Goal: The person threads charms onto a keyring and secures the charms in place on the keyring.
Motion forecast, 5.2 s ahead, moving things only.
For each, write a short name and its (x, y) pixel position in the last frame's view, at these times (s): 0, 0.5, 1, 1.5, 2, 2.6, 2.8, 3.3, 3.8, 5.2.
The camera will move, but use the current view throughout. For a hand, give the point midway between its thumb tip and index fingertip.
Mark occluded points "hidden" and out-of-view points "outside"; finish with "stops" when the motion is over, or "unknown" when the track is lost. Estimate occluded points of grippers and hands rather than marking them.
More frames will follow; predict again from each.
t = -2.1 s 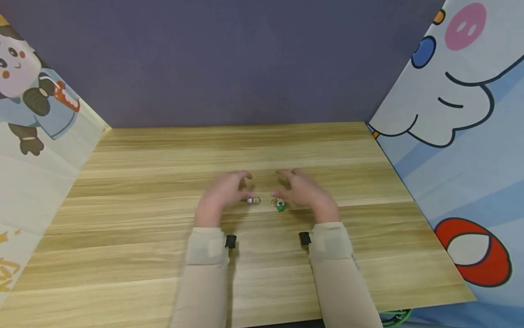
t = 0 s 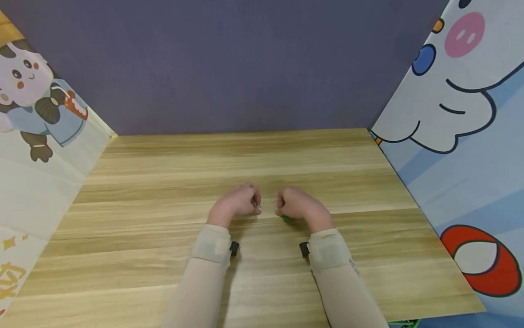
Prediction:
silver key on a metal keyring: hidden hidden (259, 194) (255, 188) (256, 186) (255, 182) (255, 181) (260, 179) stops
green and white charm: (285, 216) (289, 219) (289, 222) (290, 226) (289, 221) (284, 195) (285, 188) (288, 182) (287, 179) (276, 182)
left hand: (261, 211) (261, 209) (261, 192) (259, 188) (257, 188) (255, 183) (255, 181) (259, 178) stops
right hand: (281, 213) (285, 218) (288, 222) (294, 219) (291, 208) (287, 183) (288, 178) (288, 173) (289, 167) (271, 173)

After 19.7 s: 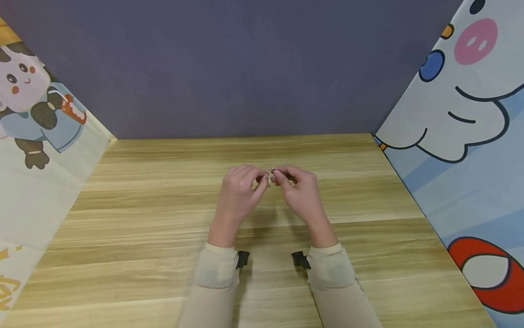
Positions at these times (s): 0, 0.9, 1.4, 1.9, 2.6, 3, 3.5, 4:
silver key on a metal keyring: (269, 179) (267, 177) (261, 180) (250, 192) (251, 194) (253, 200) (252, 207) (255, 212)
green and white charm: hidden hidden hidden (288, 194) (284, 189) (284, 194) (286, 204) (286, 215)
left hand: (267, 176) (266, 171) (263, 172) (260, 196) (258, 200) (256, 203) (257, 210) (258, 217)
right hand: (275, 172) (277, 171) (269, 187) (279, 196) (281, 192) (284, 197) (287, 210) (288, 219)

